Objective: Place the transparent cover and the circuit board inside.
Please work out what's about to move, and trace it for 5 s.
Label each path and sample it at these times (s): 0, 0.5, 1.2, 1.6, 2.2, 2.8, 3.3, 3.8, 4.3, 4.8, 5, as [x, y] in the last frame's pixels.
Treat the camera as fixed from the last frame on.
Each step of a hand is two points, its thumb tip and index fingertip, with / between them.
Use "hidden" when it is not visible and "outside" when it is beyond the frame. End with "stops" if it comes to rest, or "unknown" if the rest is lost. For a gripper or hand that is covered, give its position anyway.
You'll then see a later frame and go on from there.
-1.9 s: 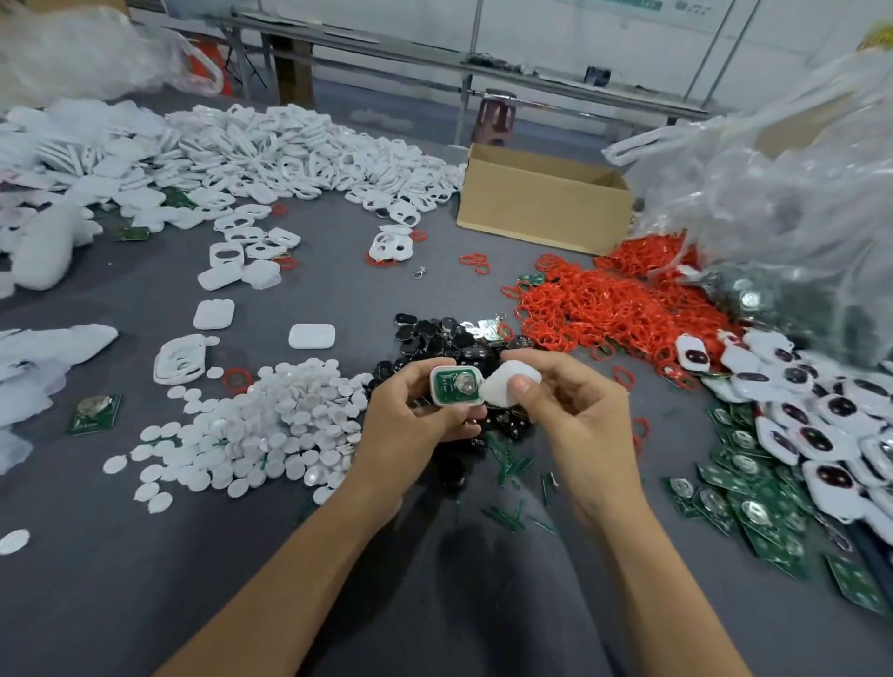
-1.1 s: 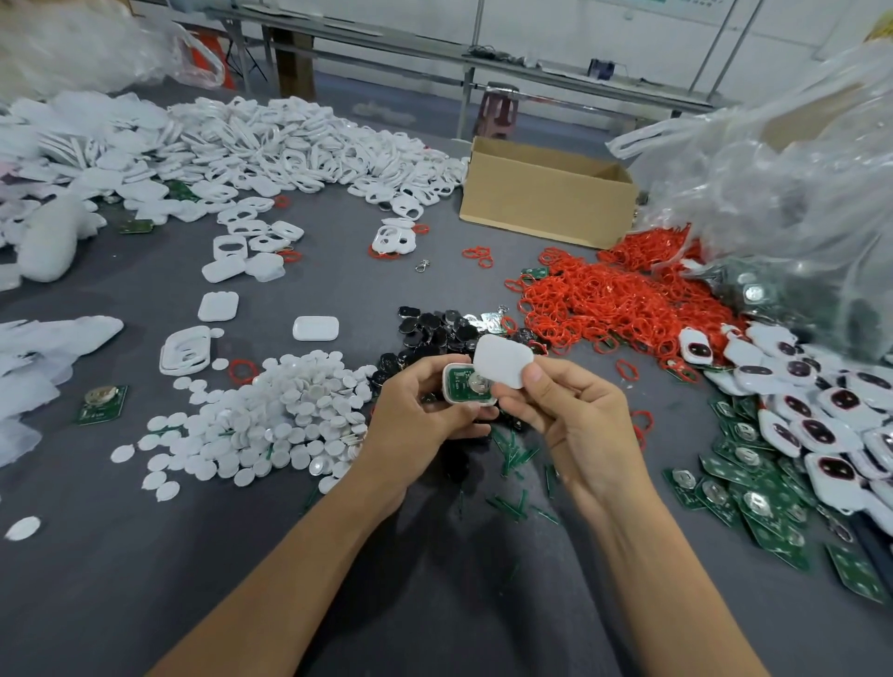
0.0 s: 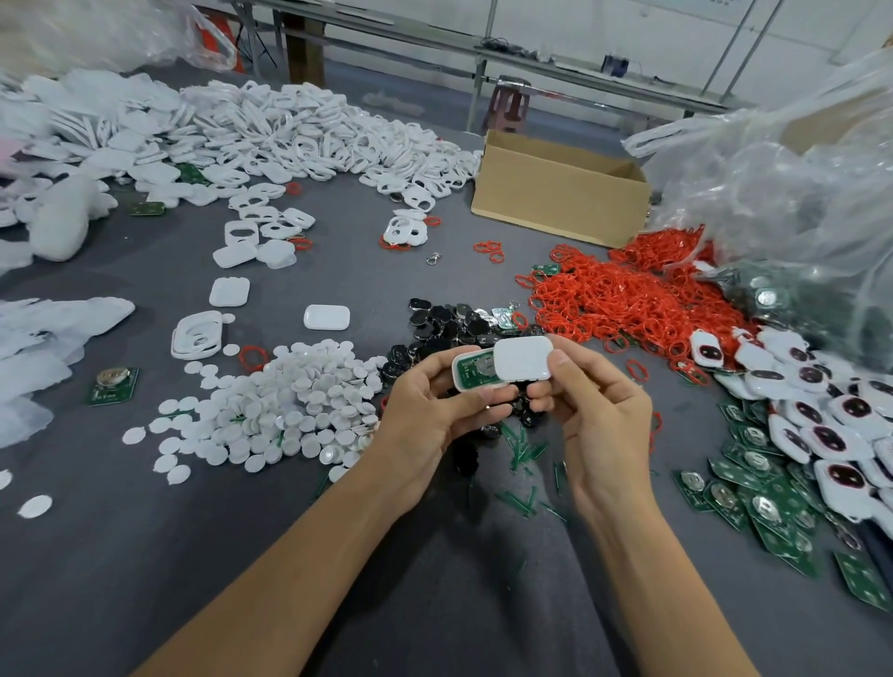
white casing with green circuit board: [477, 370] [480, 374] [491, 386] [492, 386] [491, 386] [494, 388] [490, 390] [495, 396] stops
white back cover: [523, 359] [564, 436] [564, 436] [564, 436] [564, 436] [556, 390] [521, 370] [497, 383] [497, 386] stops
left hand: [498, 395]/[487, 351] [495, 397]/[483, 355] [501, 413]/[504, 371] [502, 411]/[505, 371] [498, 400]/[497, 367] [495, 405]/[497, 370] [498, 409]/[505, 371] [481, 383]/[503, 369] [475, 374]/[500, 367] [480, 375]/[508, 375] [482, 372]/[513, 372]
right hand: [550, 358]/[540, 341] [545, 379]/[538, 367] [503, 394]/[504, 375] [505, 393]/[505, 375] [564, 409]/[554, 392] [551, 386]/[563, 397] [536, 370]/[529, 368] [516, 377]/[512, 380] [517, 379]/[518, 382] [508, 386]/[500, 376] [524, 381]/[505, 377]

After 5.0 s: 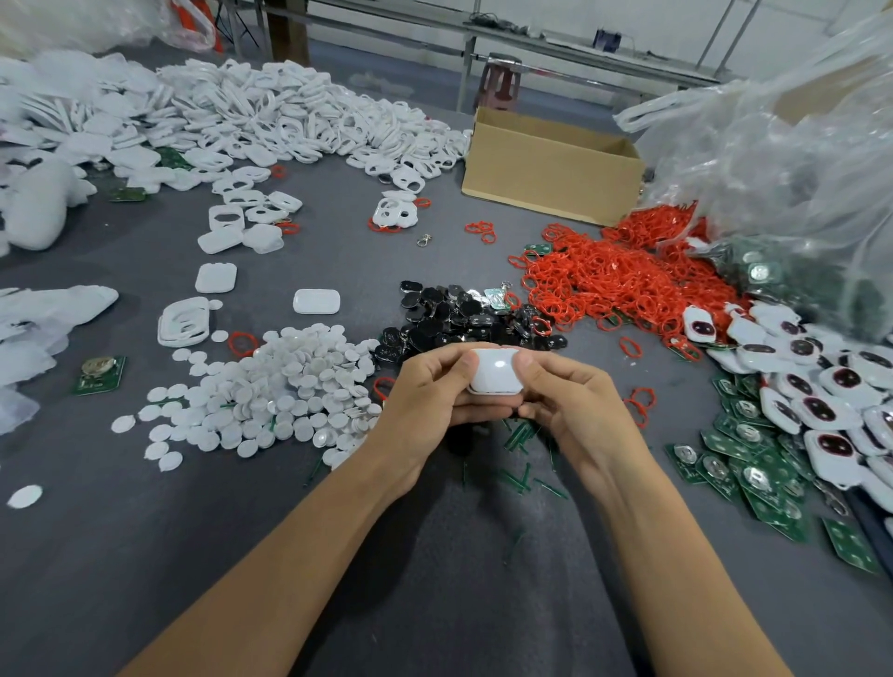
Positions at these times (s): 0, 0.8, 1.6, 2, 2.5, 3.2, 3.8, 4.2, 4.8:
white back cover: [494, 370] [491, 379] [493, 373] [509, 370] [525, 462] stops
left hand: [474, 352]/[505, 351] [477, 362]/[504, 353] [502, 409]/[499, 351] [506, 411]/[501, 352] [495, 397]/[488, 344] [500, 408]/[502, 355] stops
right hand: [517, 359]/[498, 356] [509, 371]/[503, 363] [495, 398]/[503, 359] [520, 369]/[531, 354] [529, 414]/[530, 411] [505, 380]/[509, 369] [498, 379]/[505, 366] stops

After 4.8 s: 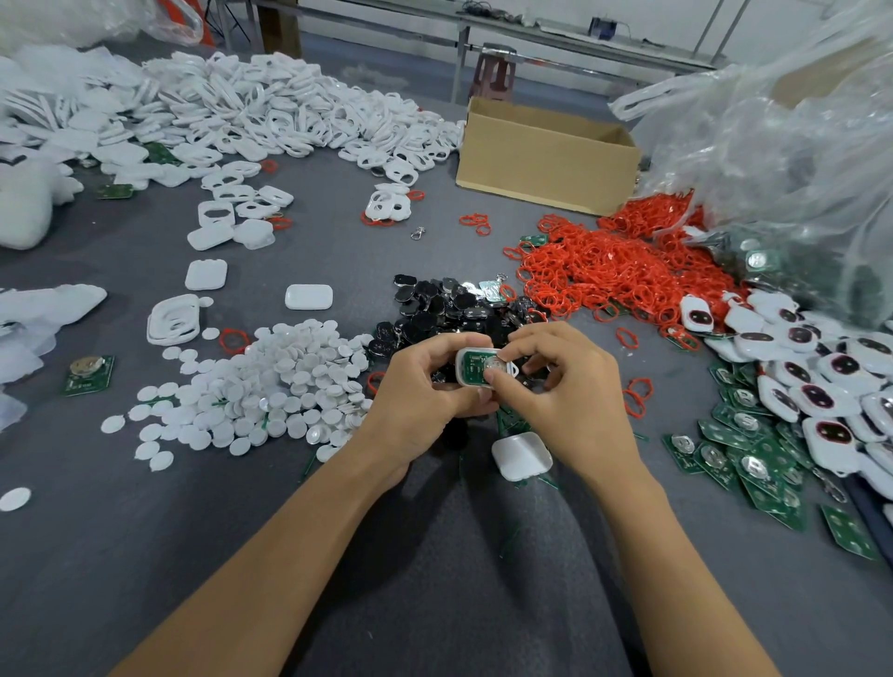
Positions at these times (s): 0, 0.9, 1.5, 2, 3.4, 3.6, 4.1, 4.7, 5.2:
white back cover: [520, 455] [520, 455] [520, 457] [497, 365] [485, 378] [488, 375] [481, 373] [483, 353] hidden
left hand: [492, 397]/[493, 346] [492, 398]/[496, 347] [482, 387]/[479, 338] [496, 399]/[492, 344] [486, 387]/[497, 358] [491, 380]/[505, 355] [478, 358]/[493, 347] [471, 346]/[483, 329] [477, 359]/[483, 335]
right hand: [491, 372]/[499, 362] [487, 371]/[496, 360] [528, 491]/[512, 448] [498, 390]/[491, 348] [489, 369]/[489, 355] [495, 371]/[501, 355] [489, 357]/[493, 361] [504, 354]/[494, 339] [500, 361]/[496, 331]

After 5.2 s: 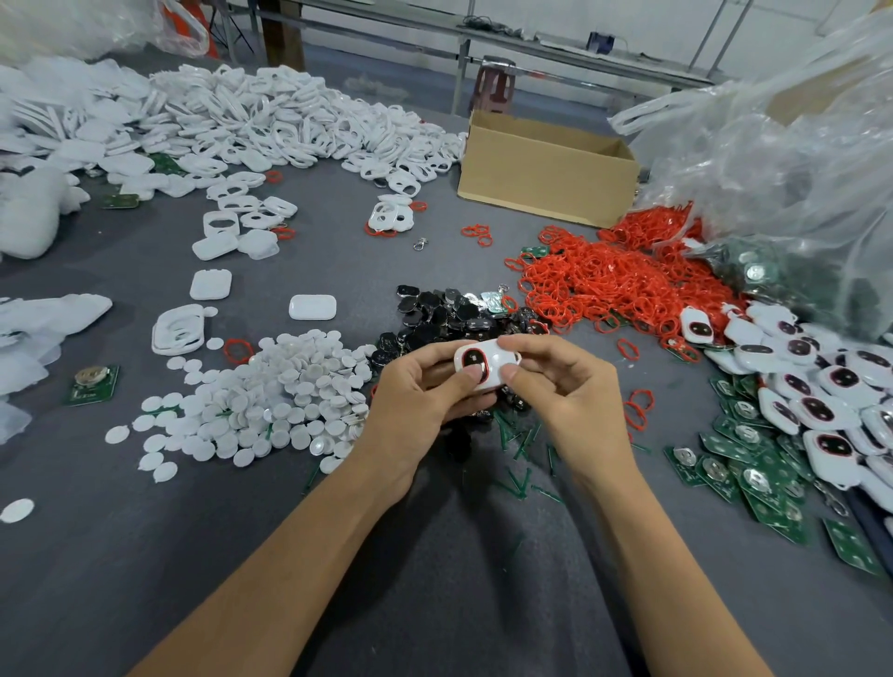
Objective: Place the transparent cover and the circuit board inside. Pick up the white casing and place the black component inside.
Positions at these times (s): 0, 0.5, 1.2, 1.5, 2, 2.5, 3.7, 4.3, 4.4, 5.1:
white casing with green circuit board: [487, 364] [496, 368] [500, 368] [754, 343] [810, 349] hidden hidden hidden hidden hidden
white front casing with holes: [179, 328] [179, 328] [179, 328] [179, 328] [179, 328] [179, 328] [201, 322] [503, 372] [511, 396] [481, 370]
left hand: [481, 370]/[486, 347] [482, 381]/[477, 342] [474, 375]/[475, 342] [460, 360]/[465, 335] [410, 352]/[425, 322] [436, 394]/[443, 416] [417, 379]/[414, 406] [463, 333]/[450, 296] [504, 367]/[504, 341] [468, 365]/[467, 343]
right hand: [503, 373]/[500, 343] [503, 379]/[492, 360] [509, 380]/[496, 366] [757, 348]/[770, 343] [799, 356]/[800, 340] [459, 290]/[440, 286] [230, 312]/[215, 313] [509, 367]/[516, 355] [516, 389]/[507, 381] [625, 398]/[629, 385]

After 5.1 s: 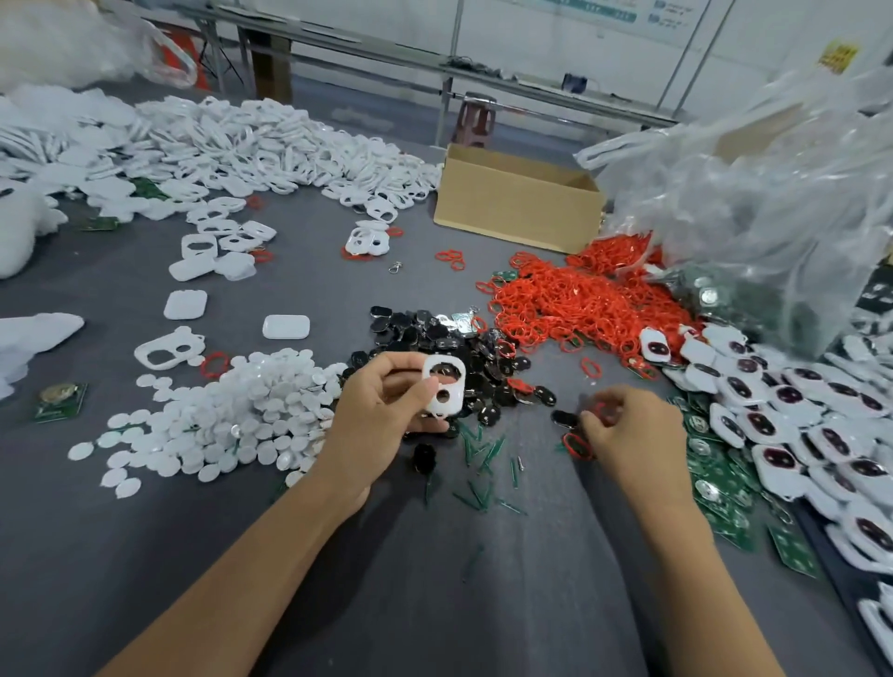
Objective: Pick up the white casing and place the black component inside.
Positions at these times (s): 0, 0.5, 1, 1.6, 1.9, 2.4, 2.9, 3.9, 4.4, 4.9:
white front casing with holes: [444, 385] [458, 411] [457, 401] [454, 407] [455, 411] [460, 424] [449, 406] [465, 413] stops
red oval ring: [576, 445] [534, 421] [475, 388] [473, 401] [476, 406] [486, 398] [473, 384] [468, 396] stops
left hand: [433, 381]/[433, 361] [475, 393]/[479, 399] [463, 393]/[469, 390] [472, 406]/[471, 409] [478, 408]/[478, 410] [486, 417]/[486, 417] [472, 397]/[469, 398] [477, 416]/[481, 370] [458, 396]/[479, 371] [461, 397]/[482, 375]
right hand: [586, 414]/[589, 401] [479, 407]/[476, 380] [473, 398]/[479, 388] [474, 407]/[482, 411] [477, 412]/[488, 414] [486, 395]/[499, 373] [490, 386]/[497, 365] [482, 389]/[486, 394] stops

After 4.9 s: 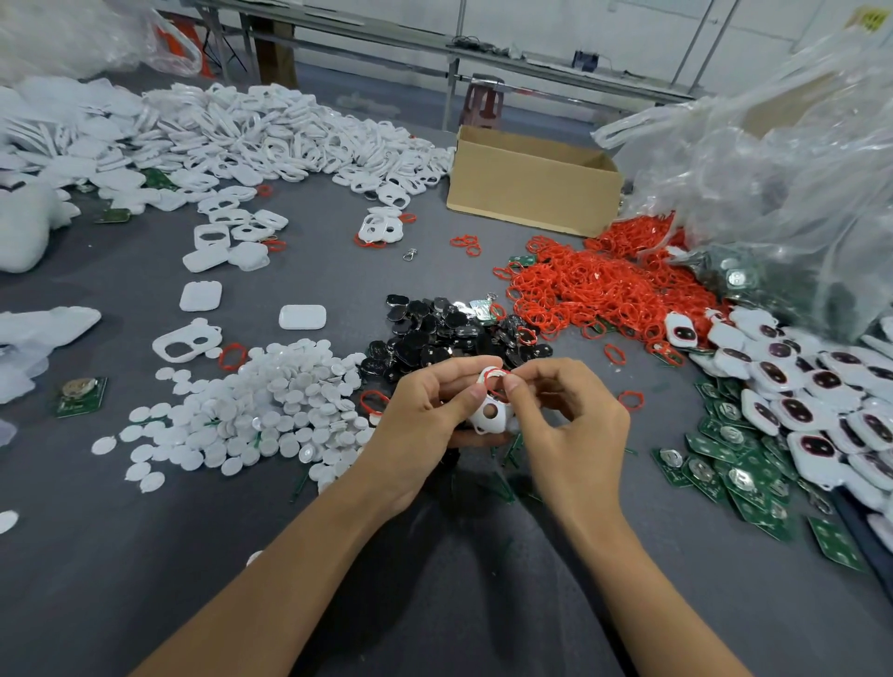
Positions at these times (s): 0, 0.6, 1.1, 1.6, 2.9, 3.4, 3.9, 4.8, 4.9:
white front casing with holes: [490, 401] [480, 403] [476, 405] [478, 403] [453, 383] [475, 394] [480, 397] [486, 407] [482, 406]
red oval ring: [495, 384] [486, 387] [482, 392] [484, 391] [453, 369] [476, 381] [483, 384] [489, 397] [485, 395]
black oval component: hidden hidden hidden hidden [590, 407] [523, 385] [515, 390] [489, 397] [485, 395]
left hand: [484, 386]/[507, 364] [481, 379]/[500, 371] [475, 389]/[490, 369] [479, 386]/[491, 369] [453, 371]/[465, 353] [471, 376]/[483, 366] [476, 380]/[488, 368] [487, 393]/[499, 374] [485, 391]/[494, 372]
right hand: [510, 376]/[510, 376] [503, 383]/[501, 383] [505, 386]/[498, 387] [509, 385]/[501, 387] [587, 416]/[583, 398] [533, 390]/[515, 370] [523, 399]/[511, 378] [503, 404]/[498, 381] [510, 406]/[497, 381]

